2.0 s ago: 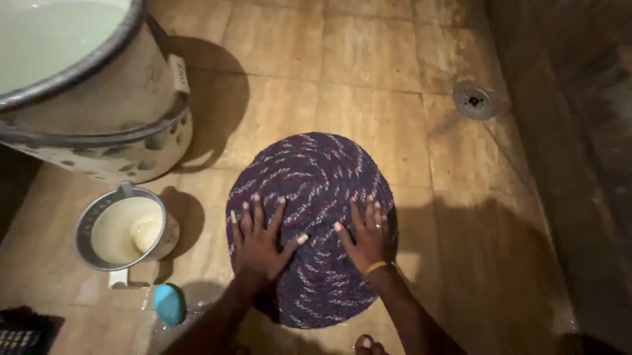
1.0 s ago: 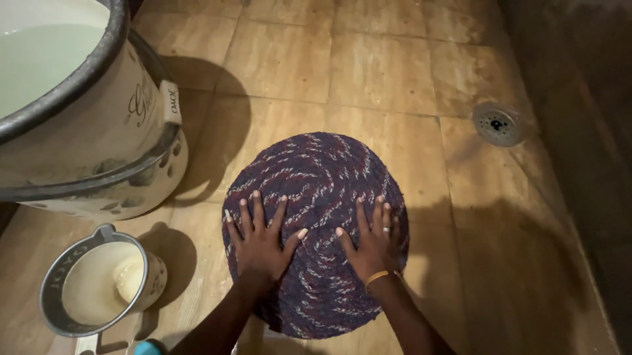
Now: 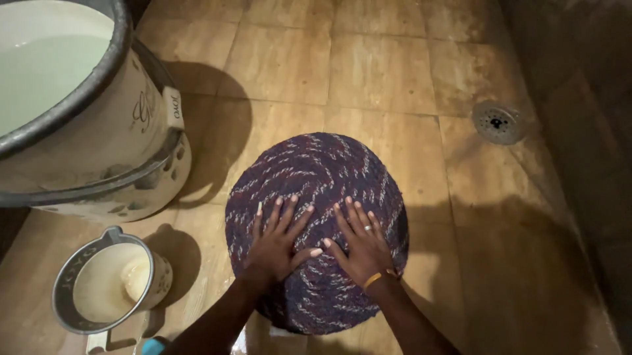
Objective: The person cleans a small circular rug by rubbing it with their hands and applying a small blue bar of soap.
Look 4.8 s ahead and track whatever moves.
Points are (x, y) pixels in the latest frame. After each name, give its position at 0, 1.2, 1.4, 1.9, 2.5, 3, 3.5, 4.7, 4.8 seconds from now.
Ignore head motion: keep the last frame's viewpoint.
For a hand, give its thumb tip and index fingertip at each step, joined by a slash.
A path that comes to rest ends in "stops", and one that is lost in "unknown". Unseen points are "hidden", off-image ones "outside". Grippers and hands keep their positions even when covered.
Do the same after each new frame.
round purple braided rug: (317, 233) (315, 232) (312, 233) (314, 232) (315, 236) (312, 252) (311, 257) (316, 237) (314, 242)
left hand: (319, 253)/(309, 209) (258, 256)/(231, 222) (261, 258)/(229, 228) (312, 238)/(311, 207) (315, 243)/(307, 212) (309, 273)/(302, 238) (311, 278)/(305, 241) (314, 237)/(319, 209) (311, 242)/(313, 212)
right hand: (328, 242)/(336, 204) (383, 255)/(407, 226) (378, 252)/(392, 223) (322, 236)/(324, 204) (322, 248)/(330, 215) (321, 278)/(335, 243) (321, 277)/(336, 244) (312, 251)/(338, 227) (305, 252)/(334, 233)

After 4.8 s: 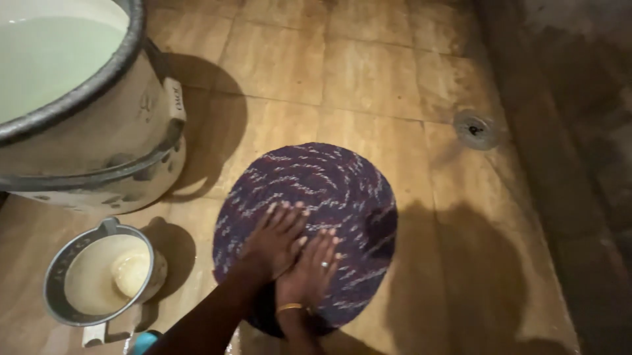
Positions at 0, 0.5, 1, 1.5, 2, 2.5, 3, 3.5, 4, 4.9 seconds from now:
left hand: (302, 239)/(304, 210) (290, 257)/(277, 229) (302, 247)/(291, 217) (286, 241)/(287, 209) (288, 236)/(292, 203) (286, 237)/(286, 205) (283, 243)/(260, 209) (282, 241)/(259, 207) (283, 244)/(261, 210) (286, 249)/(262, 216)
right hand: (297, 248)/(325, 231) (309, 252)/(316, 223) (331, 238)/(332, 203) (318, 246)/(332, 214) (313, 257)/(336, 226) (311, 258)/(335, 227) (312, 258)/(338, 228) (312, 256)/(338, 226) (312, 262)/(337, 231) (314, 264)/(338, 233)

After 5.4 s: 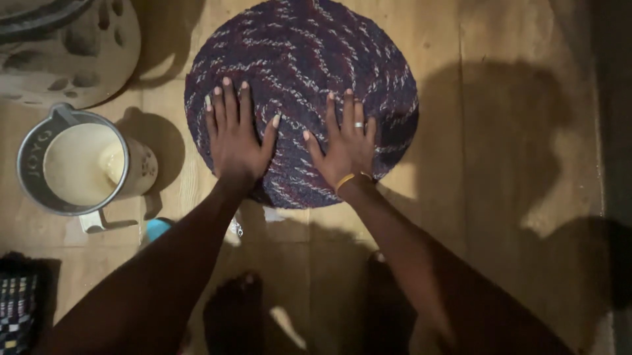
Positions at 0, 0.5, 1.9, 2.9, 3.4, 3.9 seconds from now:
left hand: (274, 120)/(241, 85) (271, 118)/(237, 76) (272, 113)/(238, 68) (268, 100)/(240, 49) (265, 90)/(237, 41) (273, 95)/(244, 54)
right hand: (307, 137)/(332, 97) (314, 114)/(329, 74) (314, 106)/(338, 64) (312, 104)/(343, 65) (319, 87)/(338, 42) (353, 102)/(384, 64)

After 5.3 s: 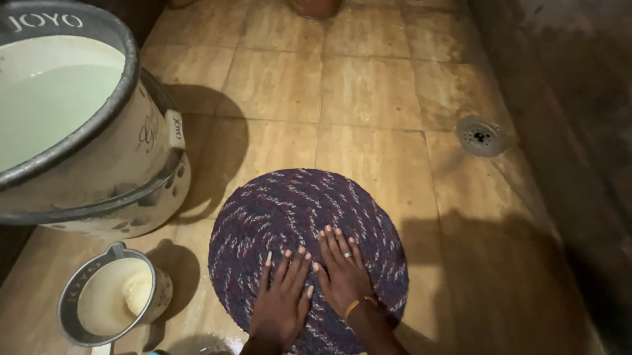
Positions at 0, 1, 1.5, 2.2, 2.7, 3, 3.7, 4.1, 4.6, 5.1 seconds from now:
left hand: (309, 291)/(305, 256) (300, 287)/(270, 253) (300, 284)/(275, 251) (304, 278)/(289, 240) (310, 266)/(310, 235) (308, 269)/(311, 237) (311, 270)/(308, 239) (277, 270)/(269, 237) (273, 275)/(261, 242) (274, 276)/(249, 244)
right hand: (318, 264)/(324, 232) (330, 281)/(352, 247) (330, 279)/(351, 245) (344, 273)/(367, 241) (319, 264)/(326, 232) (318, 264)/(322, 233) (349, 269)/(367, 237) (354, 263)/(369, 228) (354, 259)/(369, 230) (343, 271)/(347, 241)

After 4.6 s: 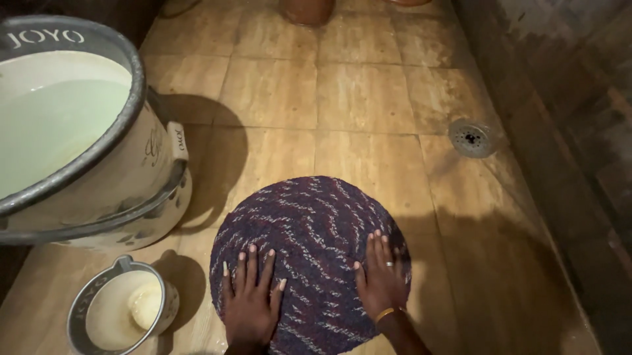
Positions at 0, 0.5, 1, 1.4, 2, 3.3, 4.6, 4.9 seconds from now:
left hand: (281, 282)/(268, 250) (282, 284)/(255, 253) (283, 281)/(268, 250) (303, 287)/(291, 254) (303, 297)/(293, 266) (299, 301)/(274, 269) (270, 281)/(238, 252) (270, 282)/(239, 253)
right hand: (358, 263)/(372, 234) (349, 275)/(351, 246) (320, 281)/(331, 247) (310, 286)/(315, 254) (312, 295)/(320, 263) (330, 295)/(343, 258) (367, 268)/(388, 236) (366, 265)/(388, 236)

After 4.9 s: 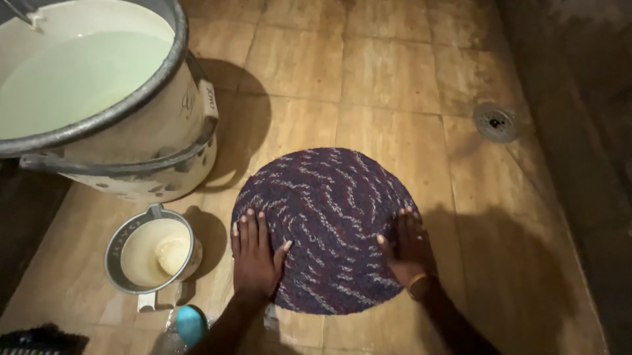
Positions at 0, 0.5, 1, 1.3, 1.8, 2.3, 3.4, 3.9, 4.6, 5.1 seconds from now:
blue bar of soap: (190, 324) (190, 324) (190, 324) (190, 324) (190, 324) (190, 324) (190, 321) (199, 305) (212, 306) (237, 292)
left hand: (286, 244)/(257, 214) (291, 211)/(268, 183) (291, 212)/(268, 183) (300, 227)/(275, 200) (293, 277)/(273, 249) (286, 288)/(266, 261) (169, 326)/(172, 311) (150, 317)/(187, 306) (166, 309)/(209, 296) (180, 297)/(231, 279)
right hand: (379, 237)/(403, 210) (374, 212)/(393, 187) (373, 213)/(392, 186) (360, 221)/(373, 196) (316, 255)/(325, 225) (296, 275)/(299, 243) (235, 279)/(232, 274) (218, 276)/(214, 283) (214, 286)/(207, 298) (239, 276)/(234, 279)

